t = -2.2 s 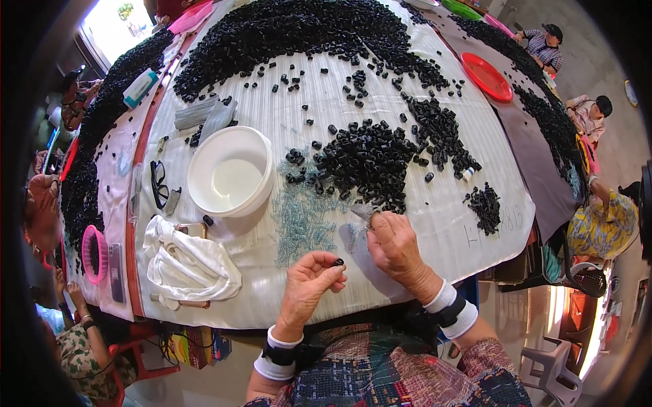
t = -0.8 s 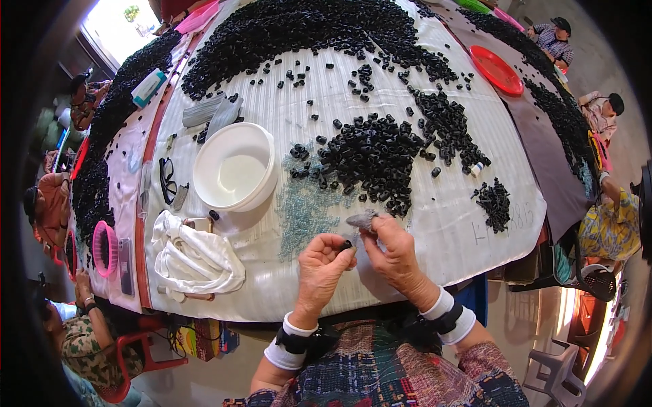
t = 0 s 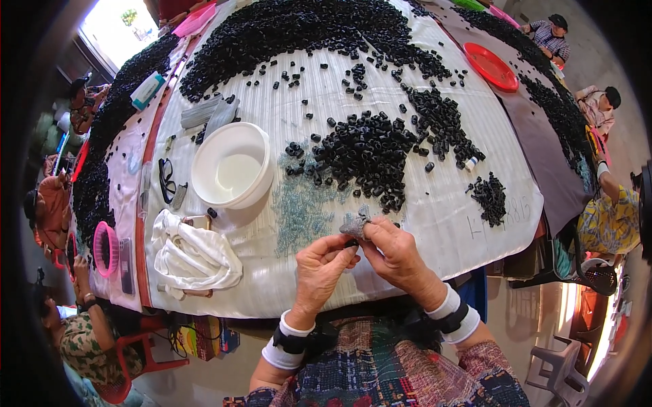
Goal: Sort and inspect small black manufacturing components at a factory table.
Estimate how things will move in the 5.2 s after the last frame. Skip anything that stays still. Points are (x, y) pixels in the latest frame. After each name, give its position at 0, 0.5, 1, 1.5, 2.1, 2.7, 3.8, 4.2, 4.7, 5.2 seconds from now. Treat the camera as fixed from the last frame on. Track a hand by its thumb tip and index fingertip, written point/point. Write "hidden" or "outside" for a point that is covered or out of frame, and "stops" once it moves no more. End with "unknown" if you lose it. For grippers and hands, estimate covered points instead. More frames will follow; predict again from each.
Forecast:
small black cylindrical component: (350, 243) (358, 251) (353, 247) (346, 245) (346, 246) (353, 250) (361, 252) (361, 250) (358, 254) (351, 250)
left hand: (352, 249)/(350, 237) (360, 256)/(357, 245) (358, 256)/(355, 245) (354, 254)/(351, 245) (355, 256)/(352, 245) (361, 258)/(358, 246) (364, 259)/(362, 251) (362, 256)/(363, 252) (357, 258)/(361, 255) (352, 250)/(355, 249)
right hand: (364, 242)/(362, 231) (372, 250)/(370, 240) (382, 241)/(379, 217) (398, 228)/(391, 214) (381, 238)/(376, 222) (371, 245)/(371, 228) (376, 255)/(372, 243) (374, 256)/(369, 242) (371, 261)/(368, 248) (352, 267)/(361, 244)

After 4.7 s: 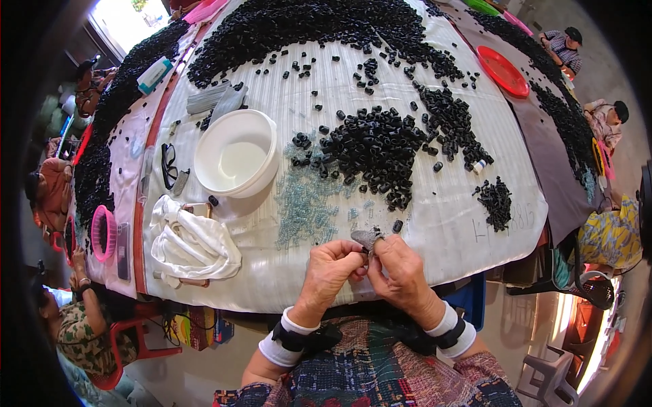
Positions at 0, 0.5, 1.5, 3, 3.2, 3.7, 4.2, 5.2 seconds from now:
small black cylindrical component: (365, 250) (361, 246) (365, 250) (265, 151) (220, 172) stops
small black cylindrical component: hidden hidden hidden hidden hidden hidden (392, 231) (348, 239)
left hand: (360, 254)/(364, 251) (356, 246)/(358, 245) (357, 247)/(360, 249) (225, 172)/(229, 166) (270, 201)/(275, 193) (351, 241)/(356, 238) (356, 242)/(359, 239) (346, 246)/(348, 239)
right hand: (375, 259)/(372, 245) (355, 264)/(365, 240) (363, 259)/(372, 244) (394, 223)/(387, 205) (399, 213)/(392, 196) (395, 234)/(396, 216) (394, 241)/(397, 219) (390, 227)/(388, 215)

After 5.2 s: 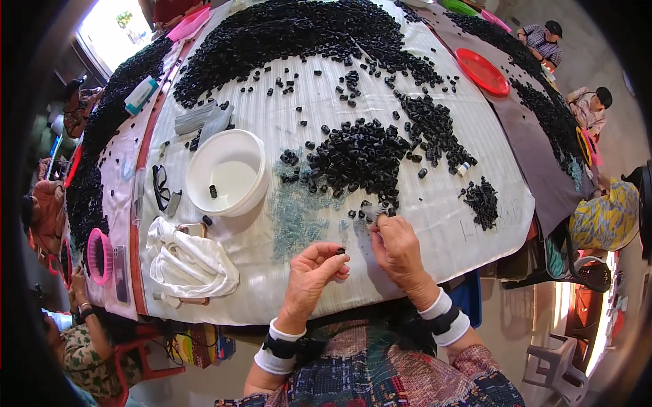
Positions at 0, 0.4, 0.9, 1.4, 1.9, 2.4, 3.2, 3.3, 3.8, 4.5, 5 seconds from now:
small black cylindrical component: (340, 250) (345, 253) (346, 248) (355, 257) (359, 257) (359, 256) (359, 256) (358, 253) (357, 250) (358, 252) (363, 257)
left hand: (339, 257)/(340, 250) (343, 259)/(346, 252) (345, 255)/(343, 247) (354, 263)/(353, 252) (357, 262)/(358, 252) (353, 261)/(356, 251) (354, 263)/(357, 253) (353, 261)/(355, 252) (354, 257)/(354, 249) (357, 260)/(356, 252) (358, 253)/(360, 251)
right hand: (379, 235)/(376, 225) (368, 224)/(366, 206) (369, 247)/(368, 219) (374, 256)/(369, 231) (371, 255)/(374, 236) (382, 240)/(378, 219) (355, 214)/(346, 199) (357, 212)/(350, 199) (368, 244)/(364, 229) (368, 250)/(367, 242) (370, 259)/(370, 246)

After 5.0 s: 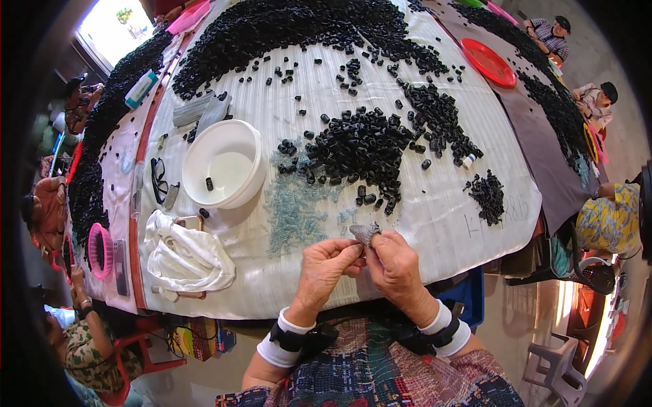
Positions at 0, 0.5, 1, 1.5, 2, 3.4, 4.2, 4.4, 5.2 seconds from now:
small black cylindrical component: (363, 250) (359, 251) (352, 248) (360, 255) (362, 253) (368, 245) (359, 259) (354, 268) (209, 168)
left hand: (357, 246)/(360, 244) (354, 245)/(358, 242) (350, 242)/(356, 242) (357, 246)/(359, 248) (358, 246)/(362, 250) (356, 245)/(360, 244) (364, 254)/(367, 258) (359, 257)/(363, 261) (211, 182)/(225, 177)
right hand: (370, 253)/(370, 240) (369, 254)/(369, 243) (365, 255)/(362, 230) (352, 263)/(364, 242) (354, 261)/(365, 241) (361, 255)/(371, 239) (363, 263)/(373, 252) (360, 267)/(370, 258) (375, 204)/(373, 185)

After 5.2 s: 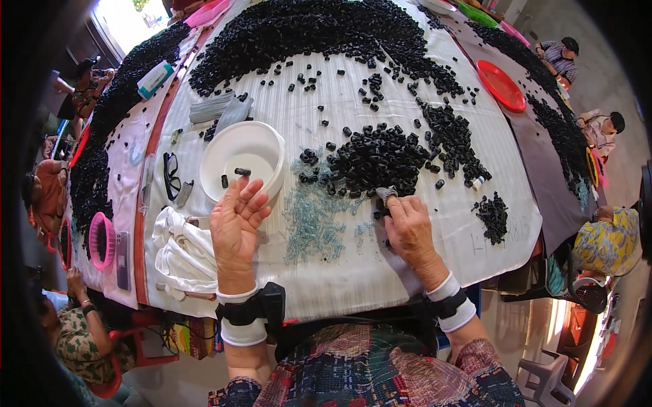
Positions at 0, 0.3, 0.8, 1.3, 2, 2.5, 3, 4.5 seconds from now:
small black cylindrical component: hidden (379, 228) (348, 256) (348, 251) (369, 257) stops
left hand: (231, 183)/(246, 180) (301, 214)/(310, 210) (345, 260)/(347, 248) (346, 257)/(347, 248) (367, 265)/(366, 253) stops
right hand: (389, 217)/(389, 200) (381, 239)/(382, 221) (387, 239)/(390, 224) (371, 231)/(370, 213) (383, 260)/(379, 245) (388, 259)/(390, 233) (387, 259)/(389, 232) (398, 249)/(396, 238)

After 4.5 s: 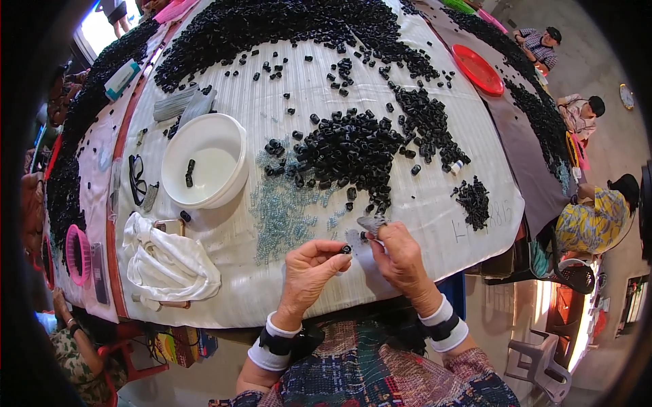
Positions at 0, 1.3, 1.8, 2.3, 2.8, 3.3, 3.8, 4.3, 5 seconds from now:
small black cylindrical component: (346, 249) (353, 252) (355, 255) (351, 252) (352, 254) (355, 255) (355, 253) (349, 258) (201, 171)
small black cap: (364, 235) (357, 247) hidden hidden hidden hidden hidden hidden hidden
left hand: (344, 257)/(343, 246) (349, 260)/(347, 250) (352, 262)/(350, 255) (346, 253)/(347, 252) (347, 252)/(349, 251) (350, 255)/(352, 254) (343, 250)/(349, 249) (344, 257)/(346, 256) (192, 173)/(197, 172)
right hand: (375, 242)/(373, 230) (363, 250)/(360, 233) (365, 256)/(367, 246) (360, 259)/(363, 246) (345, 266)/(355, 246) (351, 263)/(360, 247) (350, 261)/(361, 250) (358, 267)/(364, 238) (351, 233)/(348, 213)

